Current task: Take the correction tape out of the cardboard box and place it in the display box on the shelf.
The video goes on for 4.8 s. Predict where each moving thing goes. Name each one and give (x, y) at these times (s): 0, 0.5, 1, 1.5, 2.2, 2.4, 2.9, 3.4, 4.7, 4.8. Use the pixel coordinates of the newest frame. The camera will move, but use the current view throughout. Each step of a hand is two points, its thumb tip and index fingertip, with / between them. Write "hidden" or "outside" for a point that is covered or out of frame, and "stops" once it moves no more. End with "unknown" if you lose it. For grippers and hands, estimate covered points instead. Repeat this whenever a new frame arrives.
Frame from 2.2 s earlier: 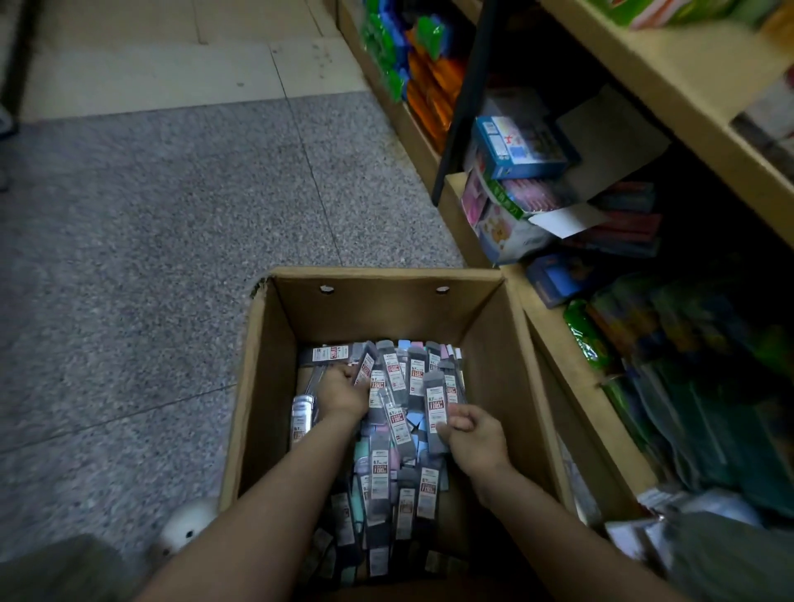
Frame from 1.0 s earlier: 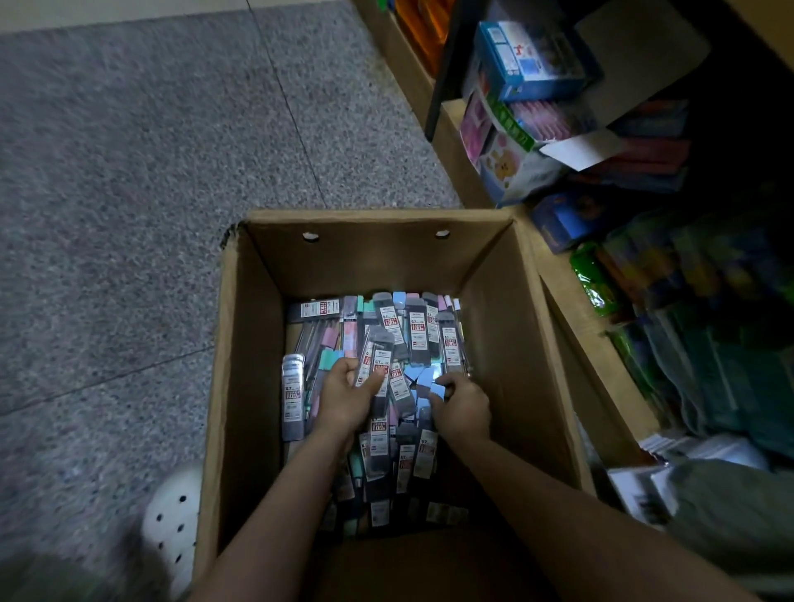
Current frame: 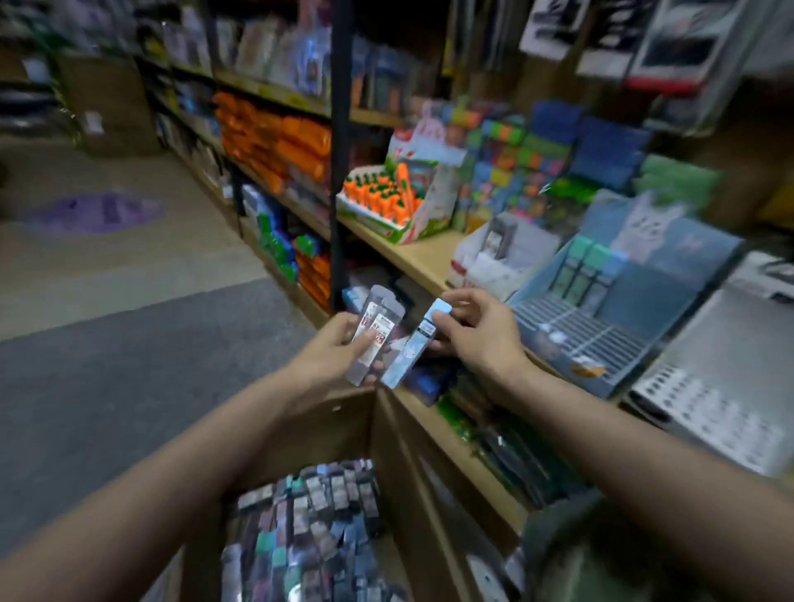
pair of grey labelled cases: (373, 333) (456, 328) (460, 333) (457, 325) (453, 305) (447, 301) (497, 240) (527, 237) (514, 251) (514, 251)
blue slim case: (416, 344) (643, 260) (641, 286) (622, 285) (613, 287) stops
left hand: (373, 330)/(372, 333) (459, 320)/(465, 322) (464, 325)/(472, 323) (462, 317)/(469, 315) (453, 296)/(467, 298) (442, 294)/(456, 300) (451, 266)/(451, 269) (502, 263)/(455, 248) (387, 375)/(388, 363) (333, 447)/(333, 434)
right hand: (434, 314)/(439, 304) (656, 237)/(661, 220) (645, 272)/(650, 254) (634, 274)/(640, 253) (475, 270)/(476, 245) (454, 273)/(448, 268) (513, 215)/(518, 207) (534, 214)/(550, 221) (431, 310)/(424, 302) (370, 392)/(369, 386)

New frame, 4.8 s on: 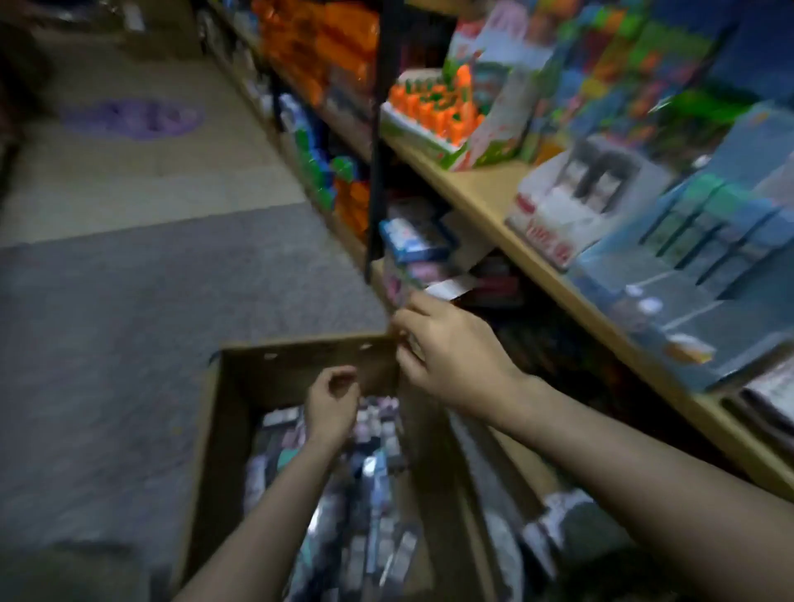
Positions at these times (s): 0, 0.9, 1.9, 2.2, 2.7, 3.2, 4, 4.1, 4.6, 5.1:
mint green slim case: hidden (300, 484) (314, 467) (324, 453) (370, 376) (495, 336) (516, 288) (517, 288) (527, 296) (558, 286)
blue slim case: hidden (371, 466) (373, 458) (377, 450) (415, 397) (607, 290) (781, 239) (774, 239) (741, 256) (709, 229)
left hand: (355, 390)/(356, 376) (305, 480)/(289, 473) (312, 451)/(311, 432) (317, 431)/(326, 411) (385, 365)/(391, 362) (511, 328)/(528, 321) (524, 282)/(534, 265) (524, 282)/(534, 266) (535, 292)/(546, 274) (564, 286)/(580, 271)
right hand: (400, 342)/(400, 335) (361, 470)/(381, 457) (377, 445)/(388, 434) (381, 423)/(365, 424) (417, 359)/(400, 366) (619, 239)/(622, 242) (765, 219)/(789, 204) (761, 219)/(783, 207) (741, 225)/(768, 205) (583, 242)/(592, 229)

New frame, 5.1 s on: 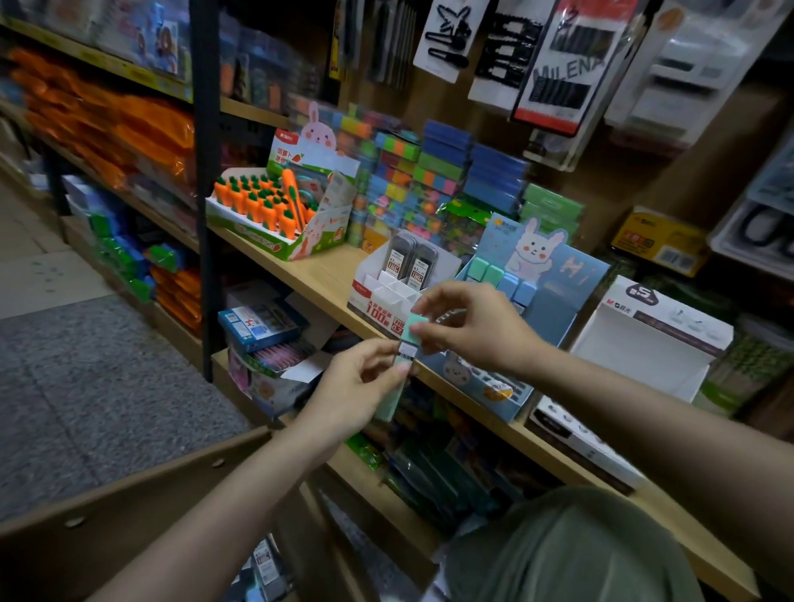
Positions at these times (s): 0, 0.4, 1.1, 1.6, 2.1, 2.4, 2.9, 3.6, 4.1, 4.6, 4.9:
mint green slim case: (401, 365) (490, 282) (468, 293) stops
left hand: (405, 362)/(414, 346) (442, 393)/(449, 342) (439, 388)/(438, 336) (438, 388)/(439, 336) (437, 388)/(437, 337) (437, 390)/(438, 337) (348, 429)/(356, 416) outside outside outside outside
right hand: (411, 325)/(415, 313) (505, 249)/(514, 244) (474, 265)/(482, 264) (470, 282)/(469, 250) (474, 273)/(478, 248) (469, 277)/(473, 254) (366, 339)/(364, 314) outside outside outside outside

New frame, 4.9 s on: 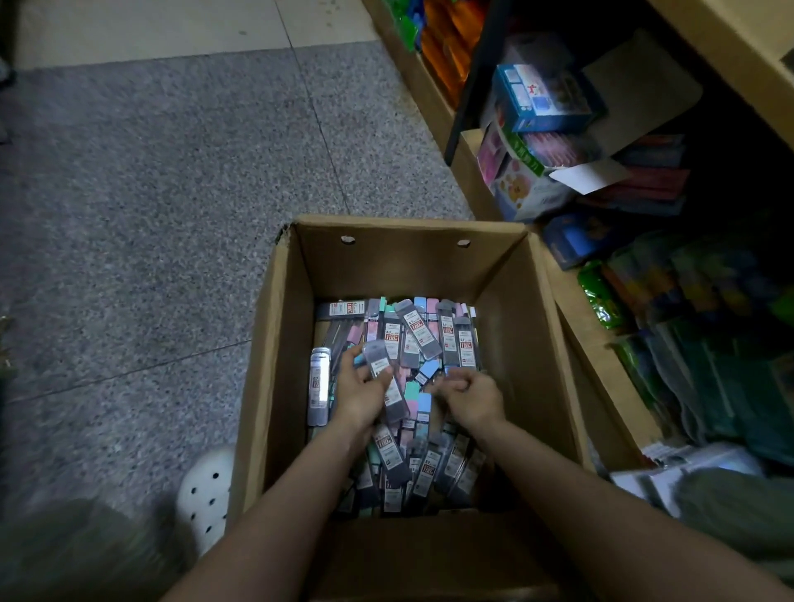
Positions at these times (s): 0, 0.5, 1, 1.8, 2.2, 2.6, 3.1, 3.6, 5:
grey labelled case: (386, 380) (387, 382) (476, 264) outside outside outside outside outside outside
blue slim case: (446, 378) (434, 376) (556, 278) hidden outside outside outside outside outside
left hand: (390, 368)/(373, 346) (393, 371)/(372, 348) (490, 261)/(486, 212) outside outside outside outside outside outside
right hand: (443, 380)/(445, 375) (445, 373)/(455, 360) (568, 258)/(582, 220) unknown

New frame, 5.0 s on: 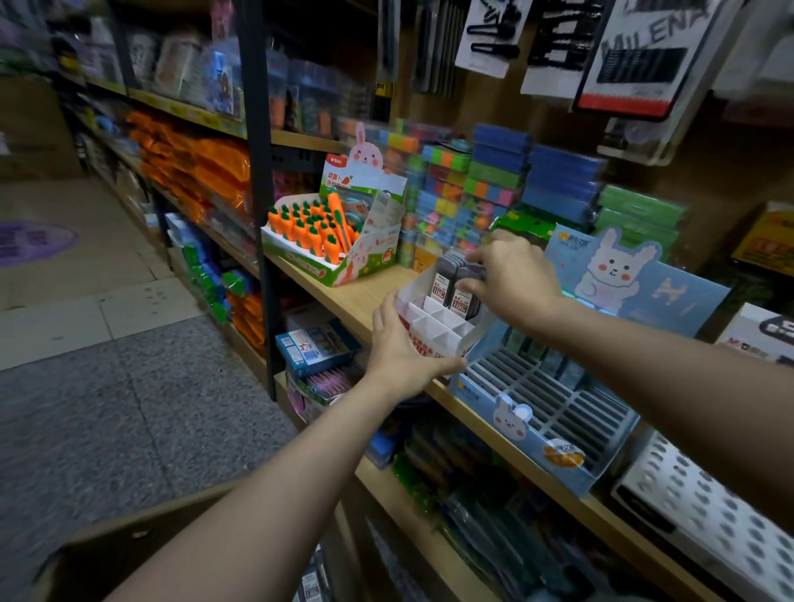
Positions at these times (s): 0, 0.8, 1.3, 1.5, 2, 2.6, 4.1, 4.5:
grey labelled case: hidden hidden outside outside outside (312, 453) (419, 447) (408, 448)
pink slim case: hidden hidden hidden hidden outside (378, 461) (635, 369) (620, 362)
left hand: (468, 361)/(396, 286) outside/(248, 574) outside outside outside (317, 438)/(330, 395) (428, 432)/(421, 391) (414, 434)/(409, 400)
right hand: (457, 279)/(472, 259) (277, 552)/(271, 531) outside outside outside (392, 421)/(405, 408) (651, 350)/(665, 332) (641, 336)/(641, 322)

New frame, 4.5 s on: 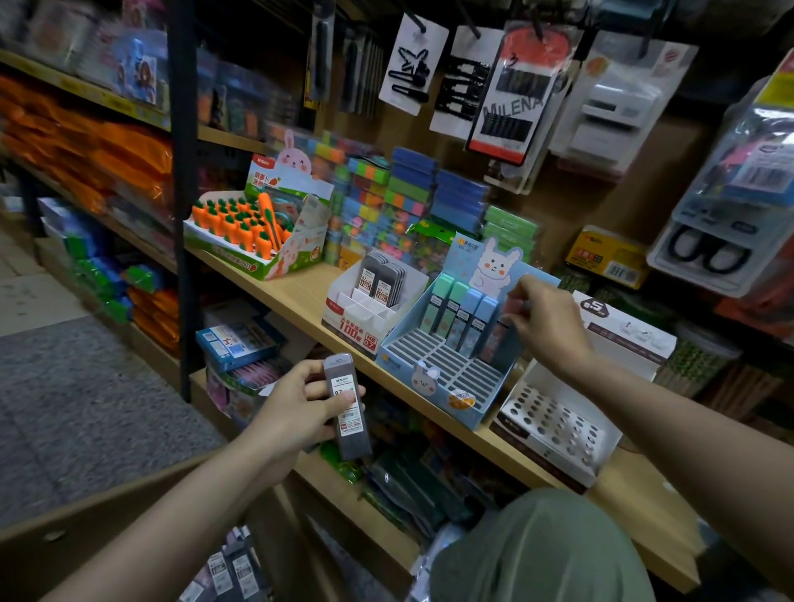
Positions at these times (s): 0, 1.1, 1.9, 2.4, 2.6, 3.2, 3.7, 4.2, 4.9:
grey labelled case: (347, 406) (358, 383) (416, 270) (412, 288) (411, 289) (399, 290) stops
pink slim case: hidden hidden hidden hidden hidden hidden outside outside (209, 574)
left hand: (353, 392)/(347, 368) (365, 369)/(372, 351) (376, 308)/(332, 295) (376, 305)/(330, 290) (376, 305)/(331, 290) (252, 451)/(258, 439) outside outside (172, 586)/(157, 569)
right hand: (511, 314)/(511, 303) (440, 323)/(438, 306) (424, 239)/(427, 235) (412, 272)/(418, 267) (411, 278)/(417, 271) (297, 380)/(291, 382) outside outside (217, 555)/(228, 538)

